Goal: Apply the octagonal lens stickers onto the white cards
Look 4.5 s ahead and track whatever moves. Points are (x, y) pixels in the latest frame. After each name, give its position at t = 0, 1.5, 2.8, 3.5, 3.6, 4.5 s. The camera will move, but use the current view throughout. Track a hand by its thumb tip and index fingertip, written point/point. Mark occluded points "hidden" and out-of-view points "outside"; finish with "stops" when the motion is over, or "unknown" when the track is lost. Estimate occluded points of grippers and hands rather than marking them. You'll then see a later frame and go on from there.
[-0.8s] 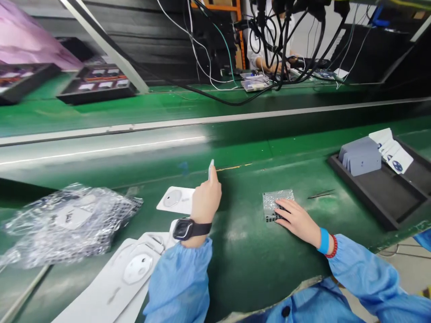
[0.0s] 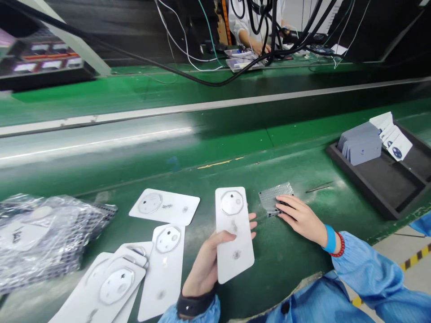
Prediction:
white card with octagonal lens: (234, 233) (260, 232) (252, 252) (254, 255) (254, 256) (270, 241)
left hand: (239, 232)/(245, 212) (264, 221)/(268, 219) (252, 233)/(251, 225) (254, 236)/(252, 236) (255, 238)/(253, 241) (269, 222)/(272, 222)
right hand: (280, 215)/(273, 207) (266, 224)/(262, 225) (268, 243)/(250, 235) (266, 234)/(266, 204) (264, 237)/(265, 207) (275, 220)/(266, 212)

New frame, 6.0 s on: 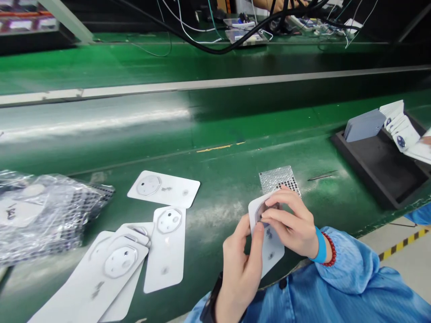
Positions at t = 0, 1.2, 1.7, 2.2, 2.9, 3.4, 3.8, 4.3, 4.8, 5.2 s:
white card with octagonal lens: (267, 235) (283, 211) (378, 143) hidden hidden hidden hidden hidden hidden hidden
white card with octagonal lens: (166, 249) (166, 249) (166, 249) (166, 249) (166, 249) (166, 249) (165, 246) (188, 252) (205, 257) (254, 250)
clear sheet of black stickers: (280, 183) (280, 183) (280, 183) (280, 183) (266, 190) (267, 191) (266, 192) (264, 191) (261, 190) (258, 189)
left hand: (261, 225)/(267, 221) (279, 195)/(275, 196) unknown
right hand: (270, 216)/(260, 222) (298, 203)/(290, 195) (392, 126)/(399, 123) unknown

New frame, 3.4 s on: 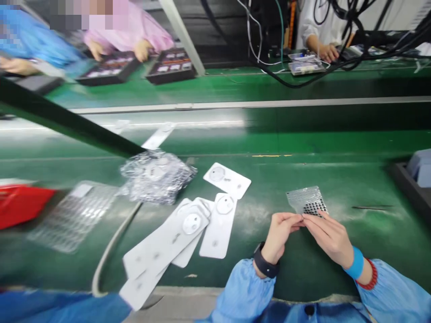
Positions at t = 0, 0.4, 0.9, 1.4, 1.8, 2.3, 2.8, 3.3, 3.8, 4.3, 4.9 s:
white card with octagonal lens: (218, 225) (219, 223) (231, 236) (244, 245) (299, 251) (299, 244) (295, 247) (295, 240) (272, 236) (301, 235) (301, 235)
left hand: (305, 214)/(308, 221) (238, 237)/(238, 224) (242, 254)/(228, 230) (240, 240)/(235, 223) (295, 230)/(293, 224) (297, 232)/(297, 229) (295, 228)/(290, 225) (297, 228)/(291, 227) (273, 217)/(273, 218) (301, 218)/(303, 219) (296, 216)/(297, 216)
right hand: (311, 230)/(299, 224) (308, 221)/(304, 218) unknown

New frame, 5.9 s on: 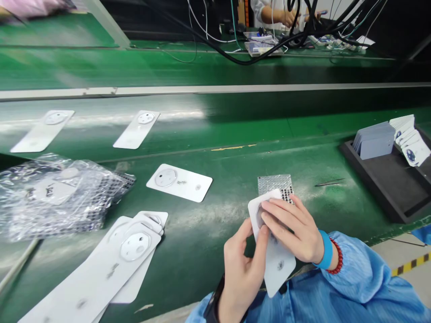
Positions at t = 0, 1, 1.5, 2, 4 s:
white card with octagonal lens: (272, 241) (274, 215) (412, 160) (384, 141) hidden
clear sheet of black stickers: (275, 188) (275, 188) (275, 188) (275, 188) (268, 198)
right hand: (276, 229)/(260, 222) (266, 216)/(270, 187) outside/(429, 148) (363, 138)/(358, 144) (282, 197)/(279, 198)

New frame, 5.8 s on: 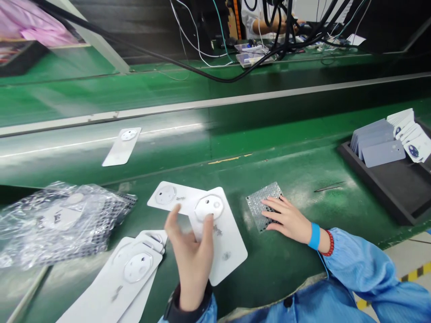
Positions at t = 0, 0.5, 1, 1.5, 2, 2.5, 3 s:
white card with octagonal lens: (218, 236) (265, 237) (265, 237) (265, 237) (265, 237) (265, 237) (256, 247)
clear sheet of black stickers: (265, 205) (263, 196) (264, 197) (264, 197) (264, 199) (261, 199) (259, 197)
left hand: (213, 215)/(197, 205) (268, 216)/(272, 216) (270, 220)/(274, 217) (264, 217)/(268, 218) (266, 217)/(268, 217) (258, 213)/(259, 221) (256, 234)/(259, 230)
right hand: (267, 223)/(262, 215) (271, 218)/(262, 212) (271, 214)/(267, 217) (271, 212)/(268, 215) (269, 217)/(266, 217) (272, 214)/(269, 215) (263, 231)/(257, 236)

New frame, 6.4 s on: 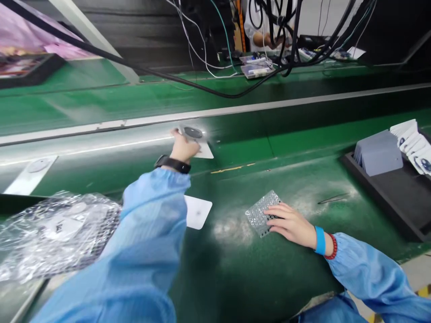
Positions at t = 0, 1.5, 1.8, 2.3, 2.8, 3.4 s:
white card with octagonal lens: (197, 143) (240, 235) (259, 253) (268, 255) (264, 266) (226, 258)
clear sheet of black stickers: (265, 213) (272, 218) (276, 205) (276, 205) (276, 205) (273, 214)
left hand: (204, 144)/(206, 140) (244, 235)/(231, 219) (261, 258)/(246, 233) (270, 245)/(268, 235) (264, 242)/(260, 233) (227, 236)/(217, 223)
right hand: (269, 232)/(265, 227) (281, 222)/(279, 229) (277, 229)/(274, 235) (274, 234)/(264, 237) (279, 252)/(259, 242) (278, 226)/(273, 216)

